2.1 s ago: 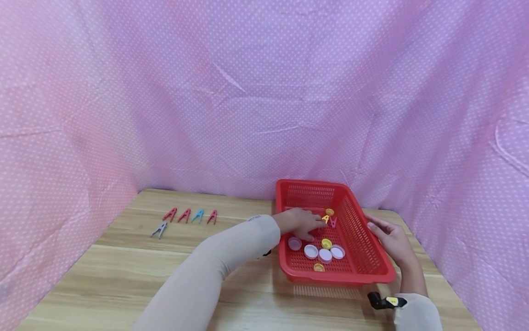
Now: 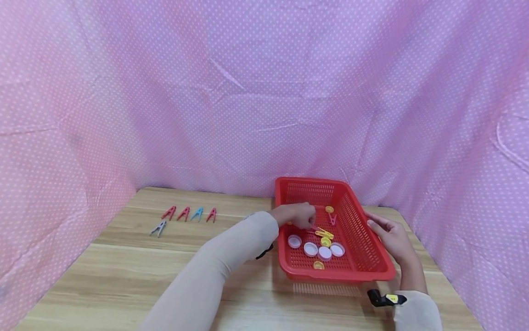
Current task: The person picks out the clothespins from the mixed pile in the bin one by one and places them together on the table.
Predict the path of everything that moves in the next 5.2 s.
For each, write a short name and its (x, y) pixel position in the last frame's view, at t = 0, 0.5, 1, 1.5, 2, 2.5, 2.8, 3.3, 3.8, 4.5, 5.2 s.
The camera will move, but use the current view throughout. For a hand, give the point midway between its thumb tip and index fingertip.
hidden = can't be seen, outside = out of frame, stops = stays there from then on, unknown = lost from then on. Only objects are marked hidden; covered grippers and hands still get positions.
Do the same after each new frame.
red-pink clothespin: (315, 228) (313, 231) (314, 234) (312, 231) (312, 230) (311, 217) (307, 212) (294, 202) (275, 201) (234, 204) (201, 218)
left hand: (310, 231) (312, 231) (313, 237) (310, 237) (311, 234) (307, 222) (303, 218) (289, 209) (270, 207) (231, 210) (195, 223)

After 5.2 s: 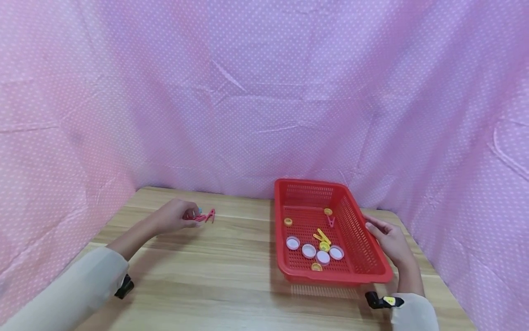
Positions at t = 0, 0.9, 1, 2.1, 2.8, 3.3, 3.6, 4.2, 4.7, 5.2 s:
red-pink clothespin: (201, 218) (177, 230) stops
left hand: (194, 223) (174, 239) (174, 239) (173, 237) (203, 212) (248, 208) (276, 211) (307, 224) (317, 232) (319, 243)

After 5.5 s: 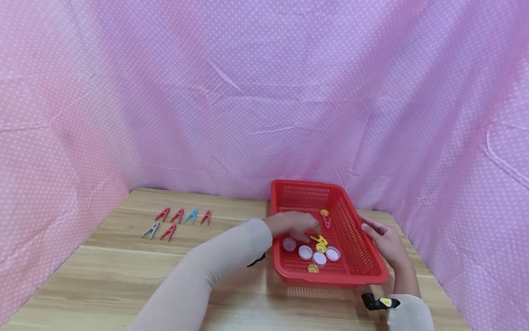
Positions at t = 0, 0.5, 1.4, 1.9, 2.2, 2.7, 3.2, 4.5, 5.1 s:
yellow clothespin: (319, 240) (318, 241) (318, 234) (315, 218) (307, 211) (293, 204) (275, 202) (206, 214) (191, 220)
left hand: (314, 244) (314, 246) (315, 240) (312, 224) (305, 217) (290, 210) (272, 209) (203, 220) (186, 227)

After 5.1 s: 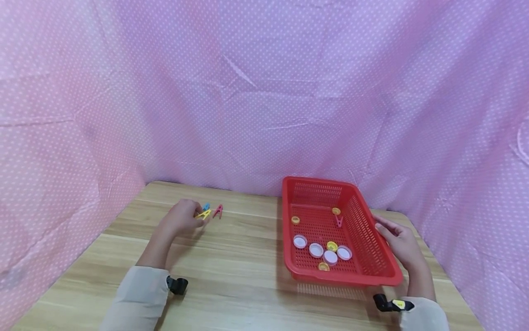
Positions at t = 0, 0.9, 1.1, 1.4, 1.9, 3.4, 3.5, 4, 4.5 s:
yellow clothespin: (204, 214) (199, 223) (199, 224) (199, 224) (199, 223) hidden hidden hidden (197, 225)
left hand: (199, 221) (194, 233) (196, 233) (197, 230) (196, 230) (236, 205) (244, 203) (285, 200) (315, 206)

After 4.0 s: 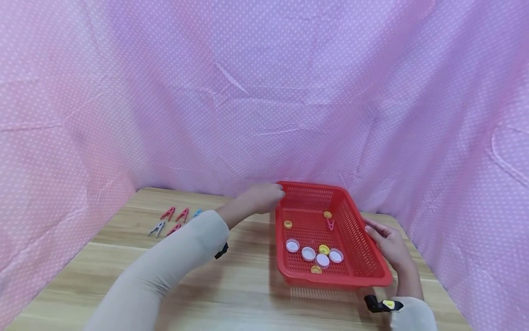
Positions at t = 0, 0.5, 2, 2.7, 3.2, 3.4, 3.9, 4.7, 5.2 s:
left hand: (277, 204) (307, 209) (334, 215) (329, 223) (327, 228) (326, 228) (329, 229) (330, 233) (333, 226)

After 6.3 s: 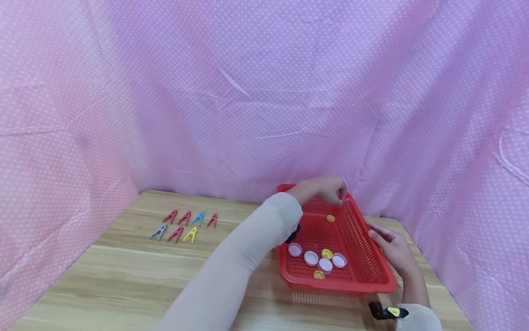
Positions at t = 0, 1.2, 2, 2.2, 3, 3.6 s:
pink clothespin: (344, 198) (300, 198) (259, 215) (249, 218) (217, 224) (208, 226)
left hand: (341, 204) (299, 203) (257, 220) (246, 223) (214, 230) (209, 230)

